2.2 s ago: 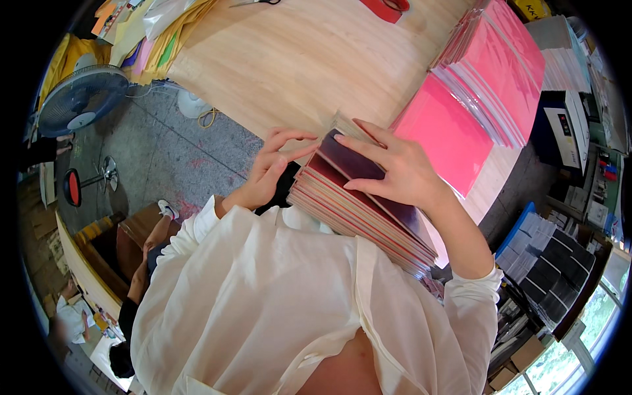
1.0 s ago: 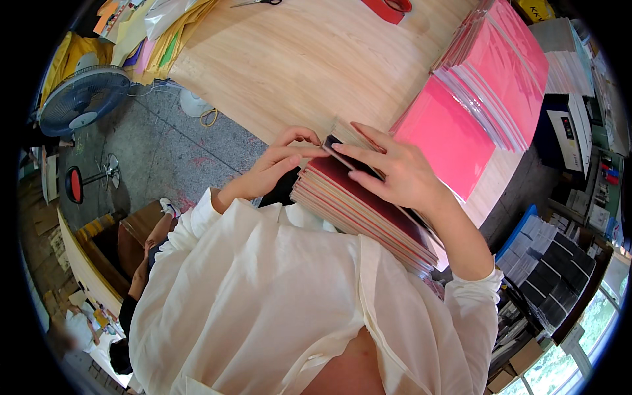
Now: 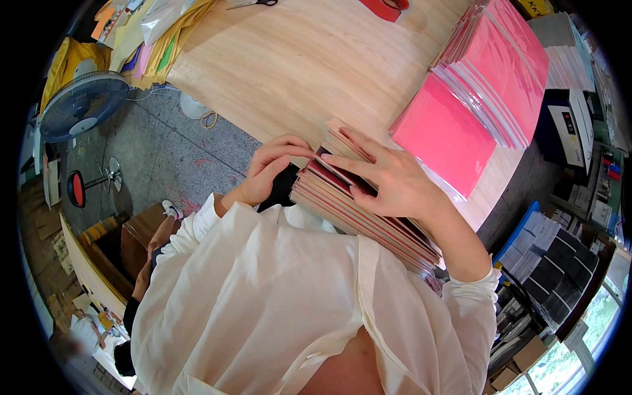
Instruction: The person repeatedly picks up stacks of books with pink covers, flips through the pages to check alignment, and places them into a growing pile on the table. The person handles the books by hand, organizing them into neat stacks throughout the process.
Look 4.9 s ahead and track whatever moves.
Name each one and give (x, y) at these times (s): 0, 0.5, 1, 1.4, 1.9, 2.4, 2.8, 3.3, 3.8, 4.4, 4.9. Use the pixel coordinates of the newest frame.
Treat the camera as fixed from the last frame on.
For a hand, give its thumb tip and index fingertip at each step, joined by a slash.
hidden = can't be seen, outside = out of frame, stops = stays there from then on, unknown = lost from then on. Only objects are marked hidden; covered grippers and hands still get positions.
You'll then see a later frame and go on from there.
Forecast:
stack of pink wrapped books: (371, 172) (379, 154) (394, 178) (383, 179) (453, 154) (450, 139) stops
stack of pink wrapped books: (358, 208) (358, 208) (358, 208) (358, 208) (358, 208) (358, 208) (358, 208) (366, 197) (369, 185) stops
left hand: (289, 158)/(310, 156) (343, 154)/(353, 113) (342, 158)/(351, 129) (321, 165)/(350, 136) (416, 124)/(424, 131) (419, 109)/(433, 118) (350, 116)/(360, 109) (290, 163)/(305, 157) (293, 156)/(312, 151) (287, 158)/(306, 163) (285, 158)/(304, 165)
right hand: (358, 183)/(327, 159) (388, 171)/(396, 137) (429, 229)/(465, 205) (420, 214)/(424, 199) (488, 192)/(489, 178) (478, 181)/(481, 162) (502, 183)/(509, 166) (346, 192)/(339, 169) (352, 160)/(337, 137) (336, 178)/(333, 150) (337, 178)/(333, 148)

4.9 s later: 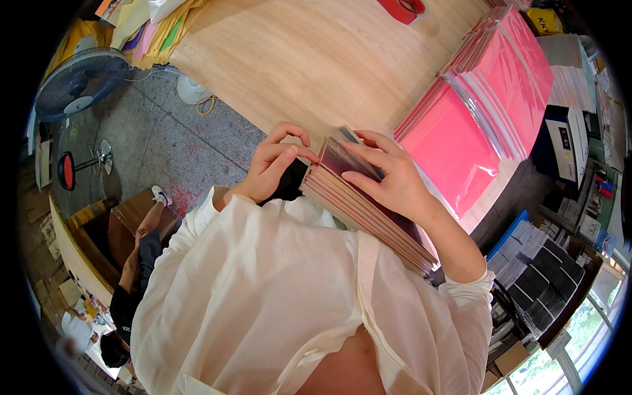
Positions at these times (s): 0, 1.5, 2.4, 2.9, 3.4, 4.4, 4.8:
left hand: (296, 151)/(313, 159) (294, 158)/(309, 163) (284, 169)/(307, 152) (307, 166)/(335, 152) (286, 166)/(310, 165) (282, 169)/(309, 161) (293, 167)/(320, 156)
right hand: (347, 176)/(345, 145) (352, 165)/(341, 147) (359, 161)/(340, 145) (355, 167)/(341, 144) (370, 154)/(349, 140) (347, 186)/(338, 153) (350, 179)/(337, 151)

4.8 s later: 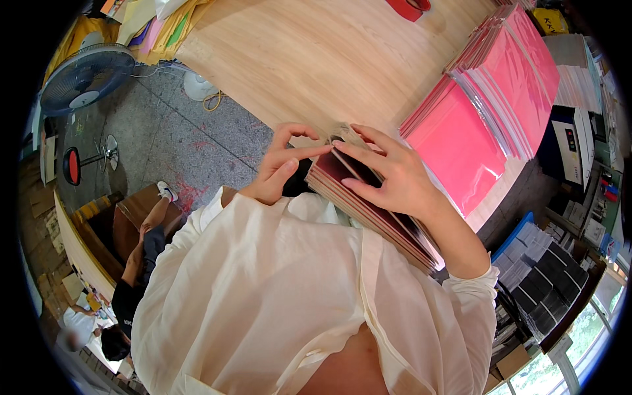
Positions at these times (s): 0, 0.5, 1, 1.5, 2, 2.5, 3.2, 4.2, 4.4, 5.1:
stack of pink wrapped books: (377, 174) (379, 170) (377, 169) (377, 172) (378, 173) (383, 174) (396, 184) (389, 187) (390, 189) (463, 157)
left hand: (296, 161)/(325, 150) (282, 167)/(310, 162) (276, 163)/(306, 149) (291, 171)/(322, 153) (282, 170)/(306, 165) (292, 172)/(305, 164) (349, 159)/(361, 138) (344, 113)/(339, 122) (368, 136)/(361, 150) (445, 123)/(446, 101)
right hand: (354, 174)/(341, 145) (357, 166)/(345, 144) (368, 159)/(343, 143) (357, 167)/(343, 145) (352, 175)/(342, 149) (360, 167)/(343, 139) (425, 248)/(467, 208) (428, 220)/(432, 210) (428, 220)/(431, 209) (491, 209)/(492, 193)

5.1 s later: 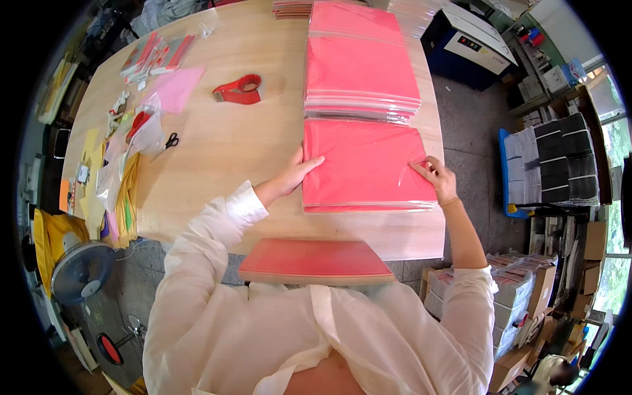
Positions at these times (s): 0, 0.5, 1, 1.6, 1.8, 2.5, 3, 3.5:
stack of pink wrapped books: (315, 261) (315, 261) (315, 261) (315, 261) (315, 261) (321, 237) (333, 225) (296, 237)
left hand: (322, 158)/(317, 138) (321, 148)/(313, 136) (318, 140)/(313, 134) (297, 143)/(302, 135) (254, 221)/(267, 199) (265, 242)/(262, 225) (256, 216)/(279, 233) (220, 232)/(231, 234)
right hand: (427, 175)/(412, 164) (416, 172)/(398, 161) (434, 158)/(435, 154) (423, 151)/(420, 147) (418, 220)/(408, 200) (366, 240)/(372, 229) (371, 233)/(368, 225) (347, 233)/(347, 224)

